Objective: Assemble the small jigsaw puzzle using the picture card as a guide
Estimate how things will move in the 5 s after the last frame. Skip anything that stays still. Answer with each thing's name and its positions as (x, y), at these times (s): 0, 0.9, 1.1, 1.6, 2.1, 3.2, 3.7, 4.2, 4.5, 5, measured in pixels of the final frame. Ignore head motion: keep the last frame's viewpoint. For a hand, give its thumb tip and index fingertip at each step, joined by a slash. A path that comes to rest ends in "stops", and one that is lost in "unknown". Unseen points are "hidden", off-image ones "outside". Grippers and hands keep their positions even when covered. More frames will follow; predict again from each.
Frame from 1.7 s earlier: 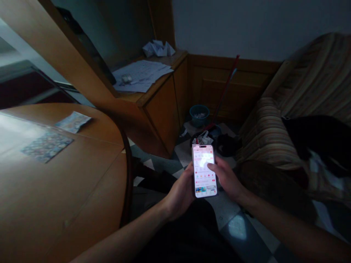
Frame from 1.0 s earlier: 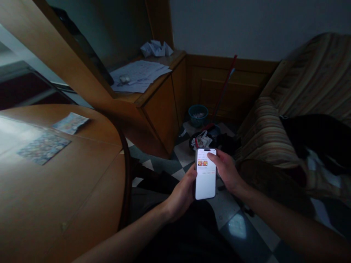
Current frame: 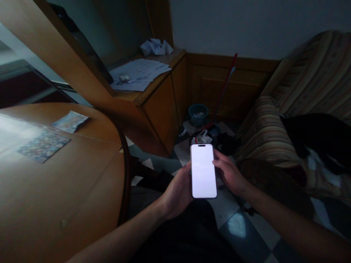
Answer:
smartphone: (203, 171) (201, 168) (198, 167) (198, 166) (197, 168) (262, 181) (266, 183) (260, 190) hidden hidden
small jigsaw puzzle: (44, 145) (44, 145) (44, 145) (44, 145) (44, 145) (44, 145) (44, 145) (44, 145) (44, 145) (50, 150)
picture card: (71, 122) (71, 122) (71, 122) (71, 122) (71, 122) (71, 122) (71, 122) (71, 122) (71, 122) (69, 131)
left hand: (195, 164)/(207, 162) (191, 162)/(204, 160) (189, 161)/(201, 158) (189, 161)/(200, 156) (190, 163)/(198, 157) unknown
right hand: (211, 161)/(202, 150) (208, 171)/(201, 156) (205, 191)/(200, 159) (205, 180)/(199, 156) (200, 172)/(196, 156) (274, 177)/(261, 179) (268, 179)/(271, 180) (225, 143)/(223, 141) (95, 151)/(90, 150) (64, 131)/(61, 128)

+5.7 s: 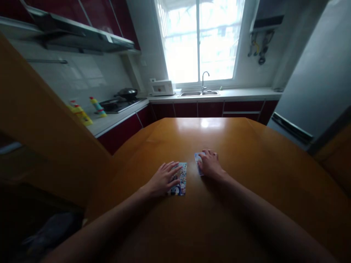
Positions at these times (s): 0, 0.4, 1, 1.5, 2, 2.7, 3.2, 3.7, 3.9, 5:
small jigsaw puzzle: (177, 179) (173, 183) (177, 182) (177, 183) (177, 184) (176, 184) (176, 187) (174, 186) (173, 183) (168, 181)
left hand: (180, 179)/(183, 166) (171, 178)/(170, 168) (167, 168)/(171, 168) (172, 172)/(174, 165) (168, 172)/(172, 172) (171, 175)/(175, 174) (168, 191)/(171, 178) (167, 183)/(171, 179) (167, 171)/(171, 172) (170, 169)/(171, 163)
right hand: (198, 162)/(198, 157) (176, 177)/(176, 168) (178, 168)/(173, 168) (173, 171)/(172, 170) (176, 188)/(177, 173) (176, 170)/(178, 174) (177, 186)/(176, 176) (181, 181)/(178, 178) (184, 172)/(180, 172) (168, 165)/(171, 166)

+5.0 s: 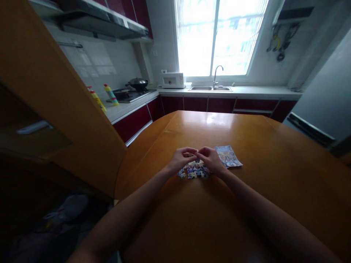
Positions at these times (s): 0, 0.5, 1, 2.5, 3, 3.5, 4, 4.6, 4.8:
left hand: (199, 158)/(197, 152) (198, 157)/(196, 149) (197, 158)/(195, 148) (185, 170)/(182, 168) (188, 158)/(189, 158) (180, 174)/(179, 173) (182, 170)/(183, 169) (195, 180)/(197, 168) (194, 173)/(197, 174)
right hand: (195, 154)/(198, 155) (197, 152)/(197, 154) (198, 153)/(197, 154) (191, 165)/(189, 166) (194, 157)/(194, 160) (193, 162)/(189, 163) (188, 172)/(186, 171) (203, 179)/(199, 166) (203, 177)/(200, 170)

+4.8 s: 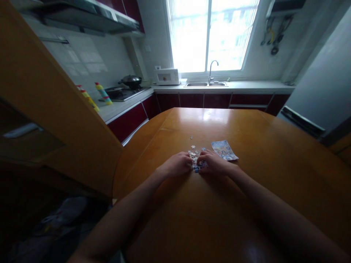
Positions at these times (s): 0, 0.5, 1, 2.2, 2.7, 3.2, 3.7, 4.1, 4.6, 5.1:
left hand: (191, 168)/(195, 169) (191, 157)/(192, 156) (194, 150)/(191, 151) (190, 151)/(190, 153) (196, 155)/(196, 153) (195, 151)/(194, 153) (194, 156)/(195, 155) (199, 160)/(199, 161) (199, 154)/(196, 149) (196, 150)/(196, 148)
right hand: (200, 173)/(197, 166) (195, 166)/(193, 160) (193, 156)/(192, 158) (196, 154)/(195, 150) (197, 152)/(199, 149) (195, 152)/(195, 151) (200, 160)/(196, 158) (202, 160)/(202, 162) (196, 149)/(198, 152) (196, 150)/(196, 150)

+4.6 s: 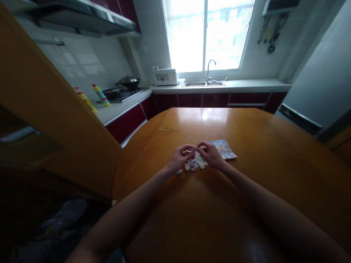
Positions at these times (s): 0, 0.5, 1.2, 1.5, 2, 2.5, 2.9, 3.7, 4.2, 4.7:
left hand: (197, 154)/(195, 149) (195, 150)/(195, 148) (194, 149)/(192, 149) (192, 147)/(189, 147) (196, 152)/(194, 145) (195, 153)/(193, 150) (194, 162)/(196, 159) (194, 157)/(195, 154) (190, 152)/(192, 153) (186, 148)/(188, 148)
right hand: (195, 149)/(197, 151) (195, 150)/(195, 150) (194, 150)/(196, 153) (191, 152)/(191, 146) (193, 151)/(193, 152) (195, 151)/(193, 152) (203, 157)/(200, 156) (201, 155)/(197, 157) (204, 149)/(200, 149) (206, 160)/(205, 160)

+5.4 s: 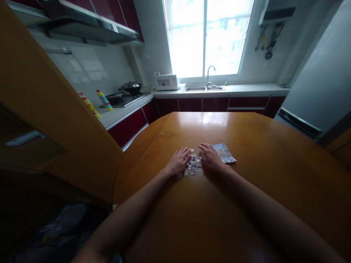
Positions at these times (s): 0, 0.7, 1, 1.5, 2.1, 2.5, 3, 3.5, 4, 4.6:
small jigsaw puzzle: (192, 164) (191, 168) (190, 161) (183, 165) (185, 155) (180, 155) (182, 155) (192, 162) (251, 177) (250, 179)
picture card: (224, 153) (226, 156) (222, 164) (223, 165) (223, 165) (223, 165) (224, 162) (245, 151) (246, 151) (219, 150)
left hand: (192, 157)/(192, 151) (204, 154)/(204, 149) (213, 167)/(214, 157) (196, 152)/(196, 148) (192, 150)/(192, 143) (212, 158)/(211, 151) (183, 146)/(181, 142) (201, 154)/(199, 148) (261, 182)/(259, 171) (225, 174)/(229, 171)
right hand: (201, 151)/(198, 146) (222, 158)/(220, 155) (218, 164)/(217, 162) (243, 153)/(236, 152) (241, 157)/(233, 154) (238, 162)/(234, 153) (228, 172)/(222, 161) (248, 158)/(244, 151) (250, 156)/(245, 151) (219, 150)/(216, 148)

